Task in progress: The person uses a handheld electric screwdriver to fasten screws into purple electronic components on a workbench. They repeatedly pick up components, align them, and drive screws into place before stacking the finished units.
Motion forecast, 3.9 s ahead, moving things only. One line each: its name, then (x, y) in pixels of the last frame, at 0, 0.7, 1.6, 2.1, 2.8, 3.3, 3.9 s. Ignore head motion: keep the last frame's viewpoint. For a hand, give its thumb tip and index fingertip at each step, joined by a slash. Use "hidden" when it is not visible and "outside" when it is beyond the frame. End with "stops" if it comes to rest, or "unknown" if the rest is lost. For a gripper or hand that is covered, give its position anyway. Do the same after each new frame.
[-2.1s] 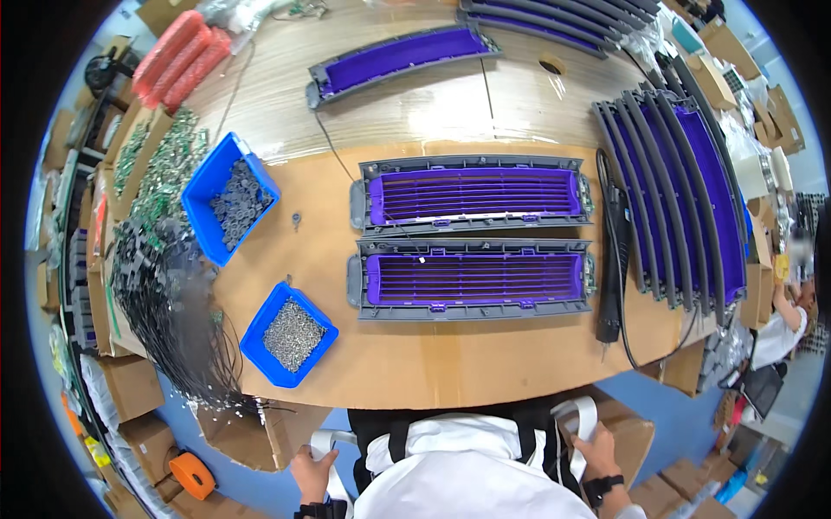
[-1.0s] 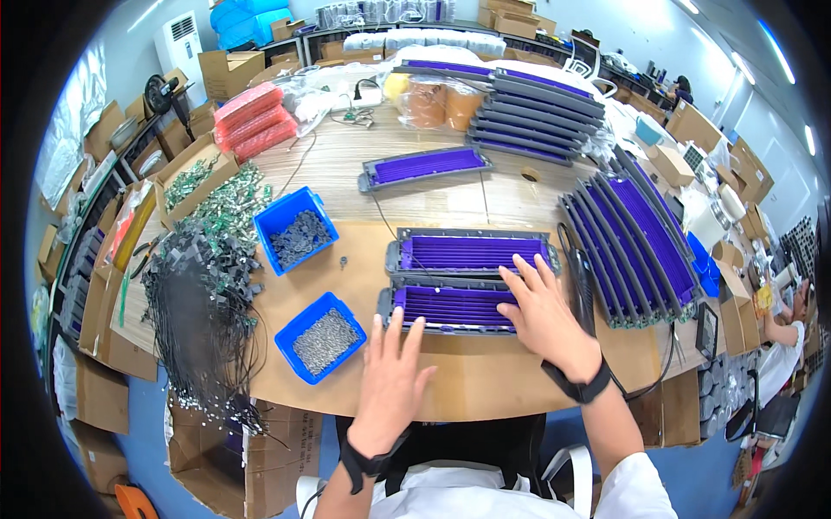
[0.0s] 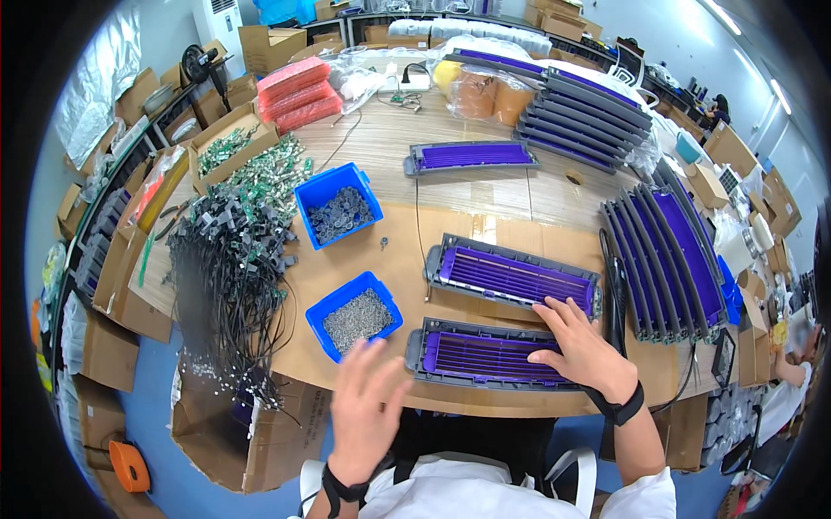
purple and gray grille panel: (496, 357) (499, 357) (493, 359) (500, 360) (498, 363) (498, 363) (496, 379)
small gray module with black wire: hidden hidden hidden hidden (453, 353) (429, 336) (428, 365)
left hand: (403, 389)/(399, 359) (357, 353)/(341, 304) (237, 193)/(242, 197) (103, 392)/(92, 354) (413, 406)/(420, 376) (425, 361)/(426, 353) (433, 376)/(432, 351)
right hand: (531, 360)/(541, 305) (537, 361)/(542, 308) (536, 402)/(527, 353) (511, 415)/(499, 381) (462, 354)/(451, 332) (455, 327)/(456, 328) (457, 349)/(459, 342)

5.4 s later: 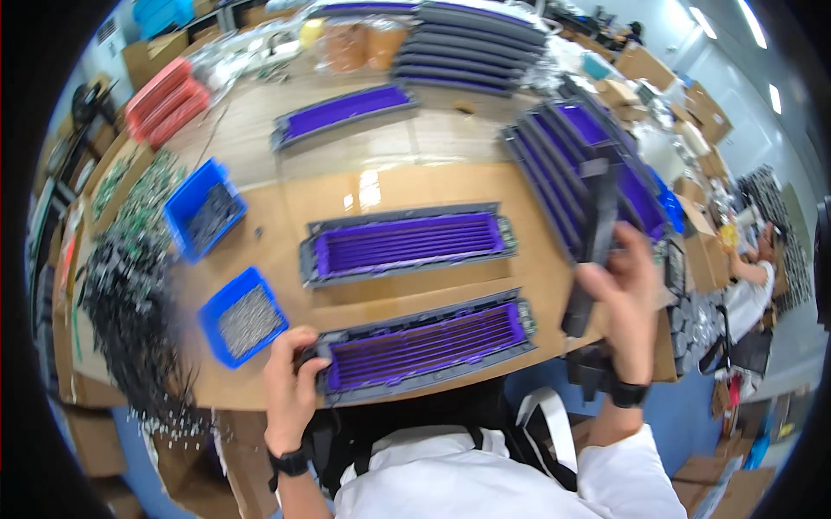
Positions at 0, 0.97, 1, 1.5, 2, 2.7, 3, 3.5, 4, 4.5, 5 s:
purple and gray grille panel: (423, 345) (401, 358) (399, 358) (401, 357) (401, 357) (399, 362) (397, 363) (398, 360) stops
black electric screwdriver: (593, 240) (317, 264) (315, 264) (279, 255) (286, 244) (265, 257) (263, 259) (273, 246) (294, 230) (303, 226) (294, 238)
small gray module with black wire: (316, 353) (328, 351) stops
left hand: (317, 362)/(311, 341) (344, 356)/(328, 334) (344, 356)/(328, 334) (343, 356)/(328, 334) (344, 356)/(328, 334) (342, 357)/(327, 333) (341, 357)/(326, 334) (342, 357)/(324, 332) (343, 355)/(297, 312) stops
right hand: (586, 266)/(612, 223) (285, 292)/(322, 189) (284, 291)/(322, 190) (245, 286)/(270, 204) (248, 276)/(274, 197) (238, 286)/(260, 211) (242, 283)/(252, 212) (245, 270)/(269, 192) (261, 242)/(302, 161) (269, 234)/(313, 157) (262, 251)/(298, 174)

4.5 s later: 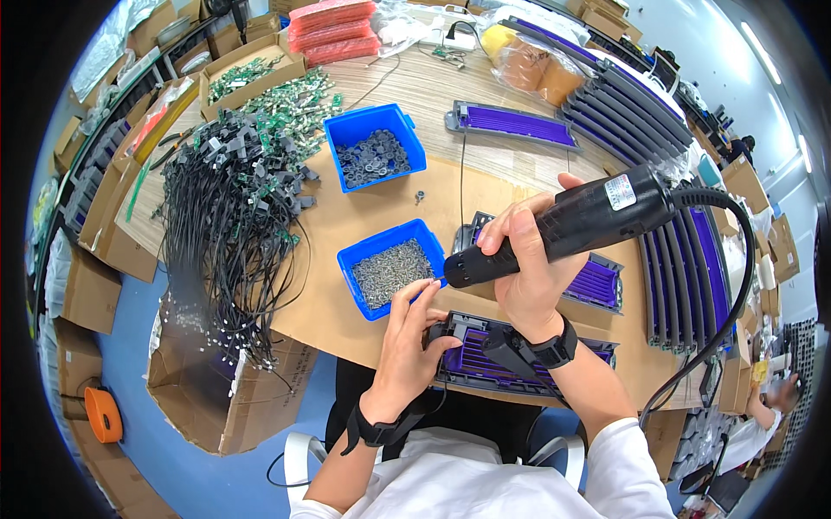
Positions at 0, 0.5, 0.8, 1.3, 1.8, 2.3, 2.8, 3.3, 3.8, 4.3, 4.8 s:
black electric screwdriver: (566, 226) (558, 232) (561, 235) (561, 237) (566, 237) (568, 237) (568, 237) (572, 240) (567, 243) (568, 236) (577, 241)
left hand: (454, 342)/(443, 285) (455, 342)/(443, 286) (454, 342)/(444, 287) (455, 342)/(449, 291) (455, 342)/(448, 291) (455, 341)/(449, 291) (455, 342)/(449, 297) (454, 343)/(451, 303) (456, 342)/(450, 306) (455, 344)/(450, 310) (454, 344)/(449, 317)
right hand: (511, 212)/(557, 170) (496, 223)/(543, 176) (499, 229)/(549, 178) (494, 234)/(541, 183) (505, 231)/(552, 181) (507, 230)/(553, 181) (509, 230)/(555, 182) (512, 235)/(558, 182) (500, 240)/(547, 188) (495, 242)/(537, 188) (506, 249)/(551, 192)

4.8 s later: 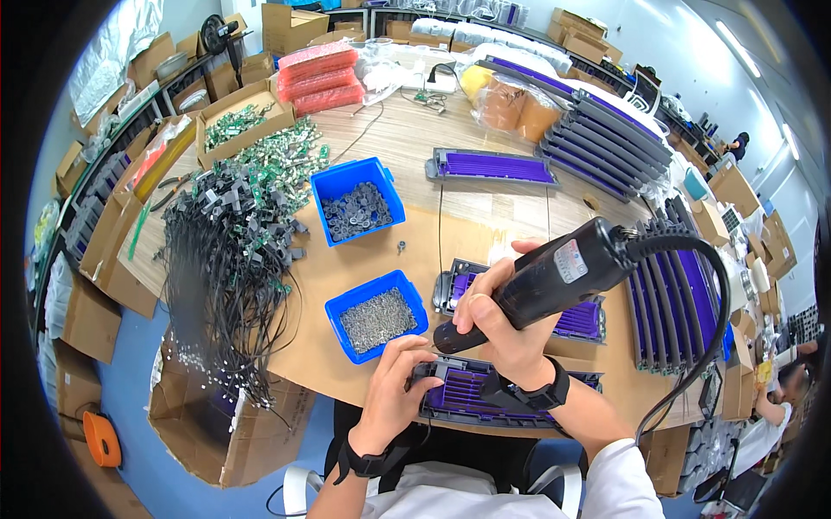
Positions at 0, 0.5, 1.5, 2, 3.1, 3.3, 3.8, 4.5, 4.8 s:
black electric screwdriver: (538, 285) (566, 328) (541, 324) (536, 321) (509, 271) (514, 269) (514, 274) stops
left hand: (439, 383)/(432, 359) (440, 380)/(436, 357) (442, 378)/(436, 355) (439, 379)/(436, 356) (440, 378)/(429, 343) (440, 377)/(427, 335) (440, 379)/(426, 330) (440, 379)/(426, 331) (441, 380)/(431, 337)
right hand: (469, 298)/(513, 240) (483, 347)/(529, 281) (462, 358)/(484, 306) (461, 355)/(483, 285) (450, 271)/(485, 224) (456, 271)/(492, 222) (458, 276)/(497, 225) (462, 275)/(498, 227) (455, 283)/(490, 232)

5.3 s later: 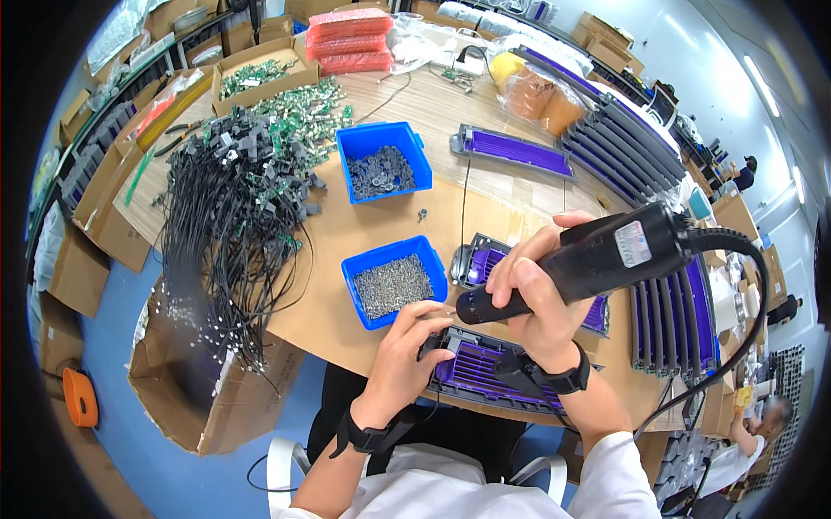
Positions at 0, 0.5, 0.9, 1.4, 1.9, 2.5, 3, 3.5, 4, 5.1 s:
purple and gray grille panel: (501, 374) (502, 376) (501, 375) (502, 376) (506, 378) (522, 388) (536, 388) (581, 326) (675, 194) (524, 147)
black electric screwdriver: (580, 265) (548, 286) (539, 286) (526, 285) (584, 293) (712, 393) (703, 415) (710, 418) (705, 412) (706, 393)
left hand: (450, 355)/(451, 320) (449, 353)/(447, 328) (451, 354)/(447, 329) (451, 354)/(449, 327) (453, 357)/(449, 320) (451, 382)/(455, 361) (457, 394)/(464, 382) (497, 339)/(511, 304) (573, 185)/(630, 138) (471, 116)/(458, 103)
right hand: (511, 269)/(552, 213) (463, 305)/(493, 259) (458, 303)/(486, 259) (450, 313)/(473, 268) (493, 317)/(522, 247) (711, 386)/(745, 345) (707, 410)/(738, 380) (714, 413)/(731, 392) (705, 414)/(725, 389) (693, 394)/(715, 371)

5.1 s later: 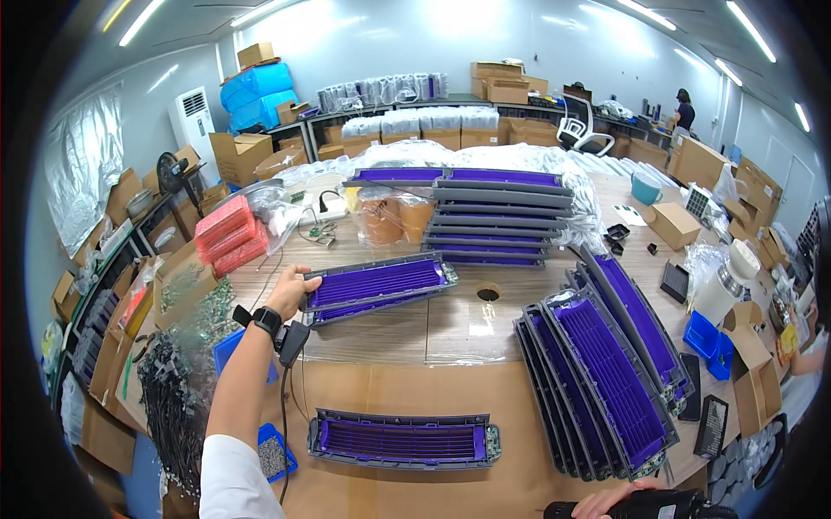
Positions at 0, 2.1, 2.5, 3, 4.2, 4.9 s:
purple and gray grille panel: (377, 284) (348, 300) stops
black electric screwdriver: (630, 509) (409, 508) (414, 483) (413, 484) (401, 493) (300, 466)
small gray module with black wire: hidden hidden hidden (174, 344) (133, 455) (307, 491)
left hand: (318, 280)/(311, 269) (243, 475)/(239, 465) (200, 381)/(187, 379) (175, 352)/(176, 350) (135, 490)/(141, 478) (309, 509)/(312, 499)
right hand: (601, 518)/(649, 471) (425, 515)/(399, 488) (430, 496)/(410, 474) (431, 498)/(412, 474) (420, 510)/(394, 480) (300, 502)/(309, 459)

